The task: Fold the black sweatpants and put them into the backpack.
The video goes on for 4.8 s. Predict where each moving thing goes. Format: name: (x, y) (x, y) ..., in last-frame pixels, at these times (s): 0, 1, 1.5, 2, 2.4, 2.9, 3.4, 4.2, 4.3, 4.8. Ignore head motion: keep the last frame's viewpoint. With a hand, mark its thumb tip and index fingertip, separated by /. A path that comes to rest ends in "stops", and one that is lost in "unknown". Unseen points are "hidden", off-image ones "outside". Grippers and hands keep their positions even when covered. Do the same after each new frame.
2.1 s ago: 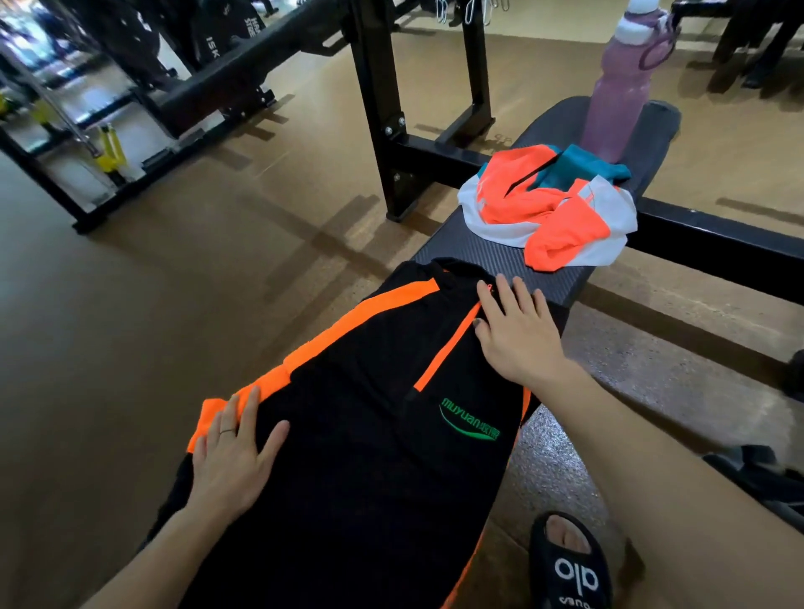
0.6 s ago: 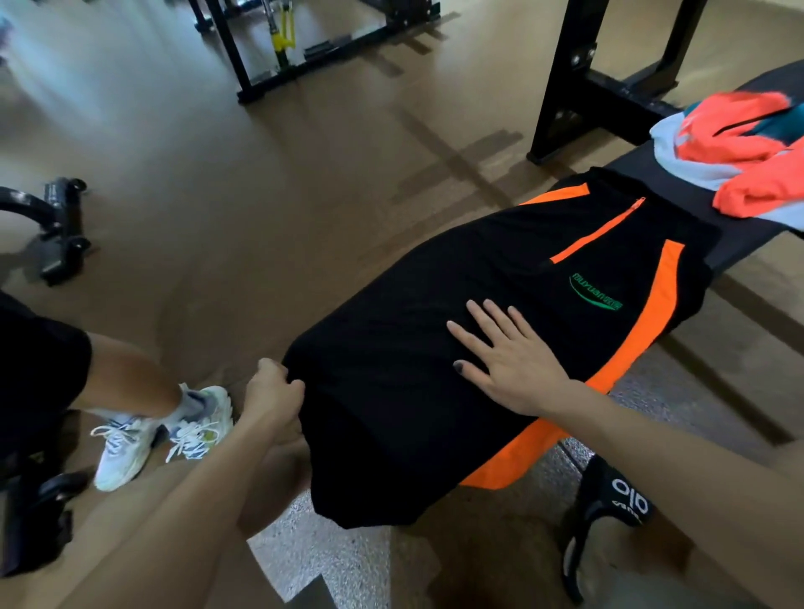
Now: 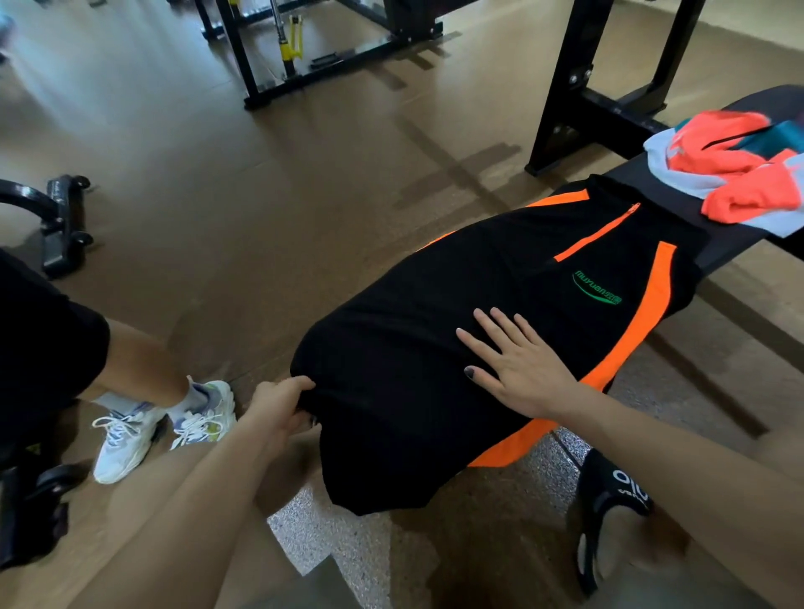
black garment with orange stripes (sweatpants): (484, 333) (486, 336) (485, 339) (486, 337) (476, 338) (481, 339) (482, 337) (513, 311) (517, 306) (526, 304)
left hand: (310, 390)/(306, 392) (341, 392)/(315, 401) (363, 367)/(335, 370) (351, 356)/(358, 366) (300, 392)/(307, 394) (286, 411)/(264, 413) (463, 399)/(447, 349) (662, 320)/(675, 267) (661, 321)/(675, 267) (691, 339)/(683, 302)
right hand: (469, 365)/(461, 326) (521, 374)/(518, 330) (512, 380)/(514, 336) (509, 379)/(513, 334) (511, 381)/(514, 336) (510, 380)/(514, 336) (542, 354)/(548, 313) (668, 278)/(685, 286) (673, 281)/(678, 295) (699, 317)/(705, 322)

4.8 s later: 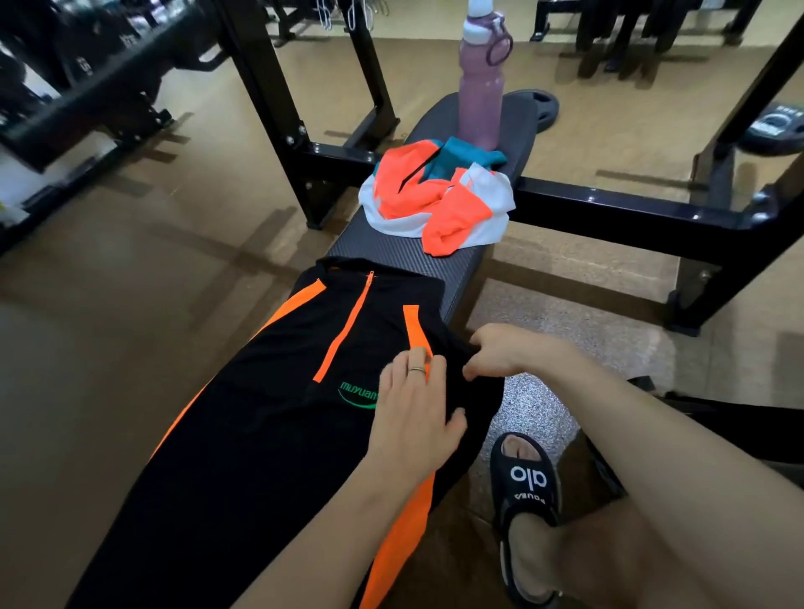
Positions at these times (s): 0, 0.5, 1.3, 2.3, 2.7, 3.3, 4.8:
black garment with orange stripes (sweatpants): (289, 471) (292, 482) (284, 499) (285, 505) (295, 482) (315, 437) (288, 450)
left hand: (462, 410)/(441, 371) (504, 383)/(464, 362) (446, 428)/(447, 426) (297, 448)/(295, 463) (278, 398)/(274, 381) (293, 290)/(305, 269) (157, 341)/(166, 334)
right hand: (464, 373)/(475, 367) (427, 371)/(442, 376) (463, 337)/(455, 342) (378, 358)/(389, 317) (361, 379)/(357, 356) (313, 356)/(306, 307) (329, 343)/(334, 296)

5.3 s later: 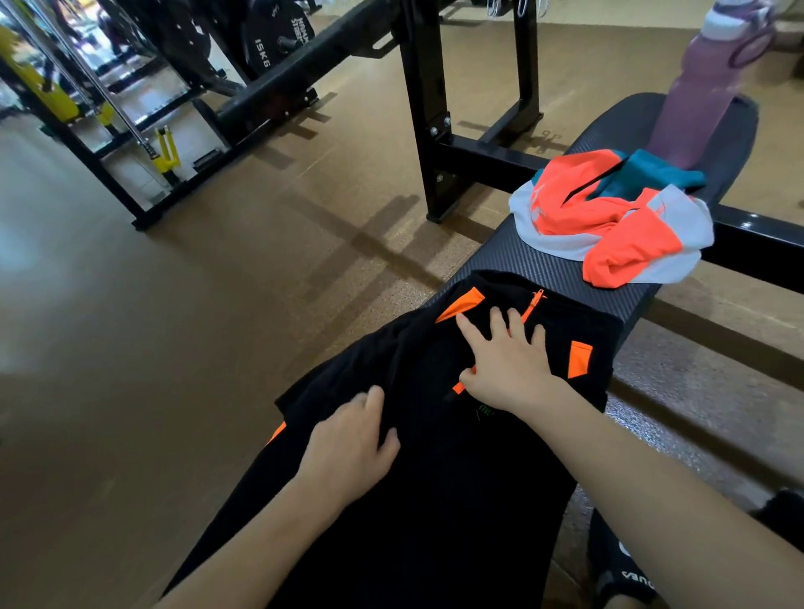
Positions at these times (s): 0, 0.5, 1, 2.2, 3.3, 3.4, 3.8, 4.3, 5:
black garment with orange stripes (sweatpants): (415, 471) (424, 465) (411, 474) (377, 539) outside outside (389, 583) (434, 531) (484, 402)
left hand: (398, 422)/(385, 408) (416, 392)/(405, 388) (348, 475)/(338, 481) outside outside outside (207, 566)/(207, 551) (252, 393)/(271, 374) (397, 245)/(409, 248)
right hand: (463, 365)/(462, 308) (425, 387)/(402, 333) (434, 398)/(429, 352) outside outside outside outside (586, 526)/(568, 525) (655, 350)/(649, 354)

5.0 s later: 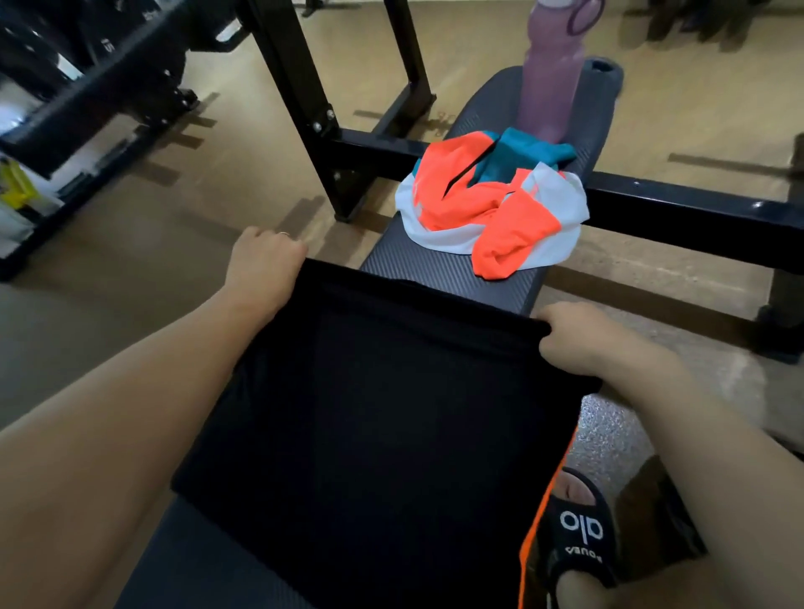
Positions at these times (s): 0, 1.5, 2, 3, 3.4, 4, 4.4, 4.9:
black garment with orange stripes (sweatpants): (389, 433) (381, 468) (309, 496) (308, 554) (313, 555) (333, 554) (345, 548) (353, 533)
left hand: (271, 271)/(285, 272) (282, 519)/(281, 509) (73, 510)/(99, 489) outside outside outside outside/(188, 604) (202, 561)/(186, 540)
right hand: (548, 343)/(544, 347) (432, 316)/(441, 312) (354, 269)/(360, 266) (434, 424)/(444, 393) (419, 417)/(448, 410) (413, 419)/(458, 420) (436, 402)/(443, 373) (370, 364)/(391, 323)

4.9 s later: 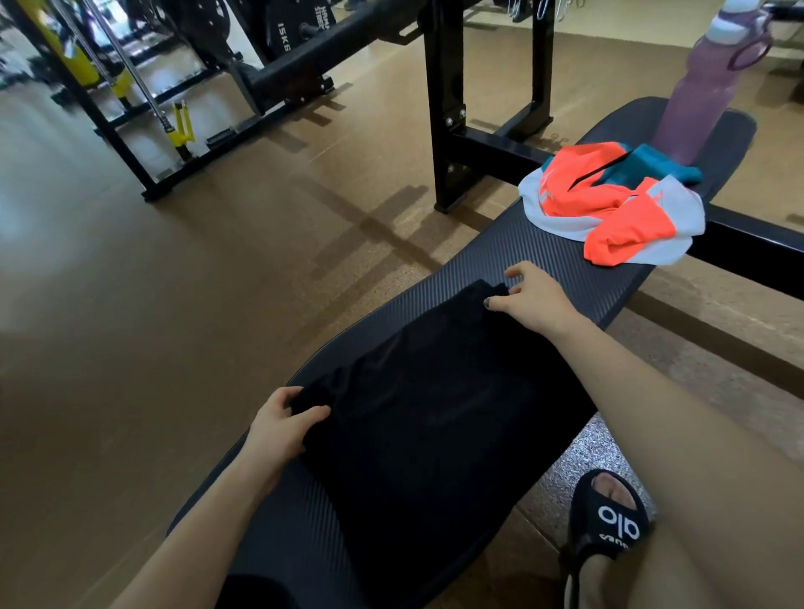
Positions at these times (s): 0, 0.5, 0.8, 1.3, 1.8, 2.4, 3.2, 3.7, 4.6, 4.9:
black garment with orange stripes (sweatpants): (442, 424) (437, 426) (436, 429) (436, 428) (441, 432) (459, 442) (453, 437) (454, 433) (444, 439) (445, 443)
left hand: (328, 406)/(316, 391) (312, 394)/(315, 395) (330, 398)/(330, 392) (319, 409)/(302, 414) (317, 492)/(331, 461) (359, 543)/(368, 513) (429, 491)/(420, 474) (437, 502)/(437, 489) (356, 485)/(302, 471) (373, 492)/(357, 497)
right hand: (484, 300)/(505, 276) (479, 287)/(496, 258) (467, 303)/(464, 263) (474, 290)/(460, 284) (538, 310)/(515, 295) (592, 368)/(567, 354) (560, 360)/(543, 360) (543, 410)/(519, 382) (435, 444)/(420, 395) (438, 448)/(422, 398)

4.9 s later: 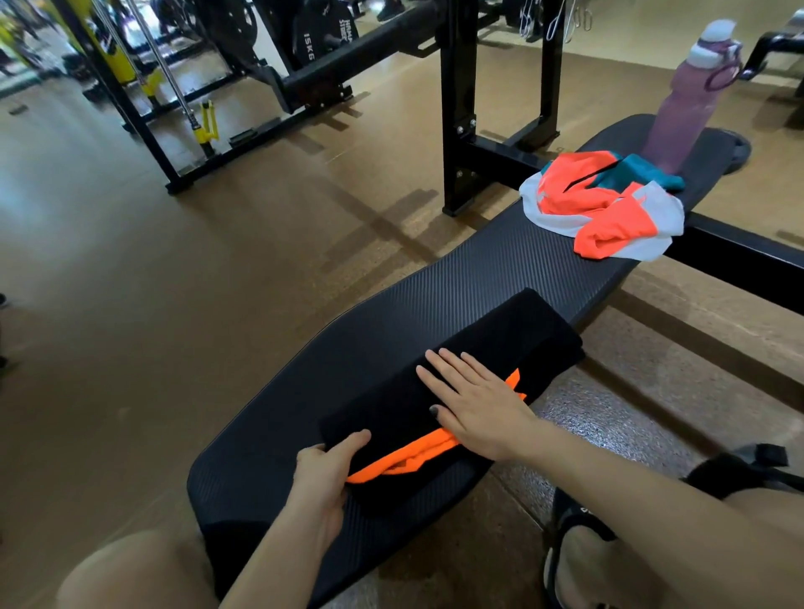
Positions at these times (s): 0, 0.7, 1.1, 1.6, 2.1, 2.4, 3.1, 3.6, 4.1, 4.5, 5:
black garment with orange stripes (sweatpants): (440, 399) (460, 382) (509, 352) (506, 345) (506, 349) (501, 351) (497, 382) (526, 536) outside outside outside
left hand: (375, 433)/(359, 443) (397, 375)/(374, 362) (485, 301)/(477, 302) (500, 354)/(461, 292) (503, 349)/(472, 306) (476, 349)/(427, 332) (484, 354)/(464, 322) (560, 486)/(613, 427) (749, 592)/(658, 457) outside outside
right hand: (433, 402)/(421, 362) (440, 378)/(413, 347) (486, 305)/(471, 313) (517, 320)/(520, 293) (541, 308)/(548, 301) (542, 305)/(552, 310) (551, 374)/(540, 343) (528, 513)/(531, 462) outside/(706, 570) outside outside

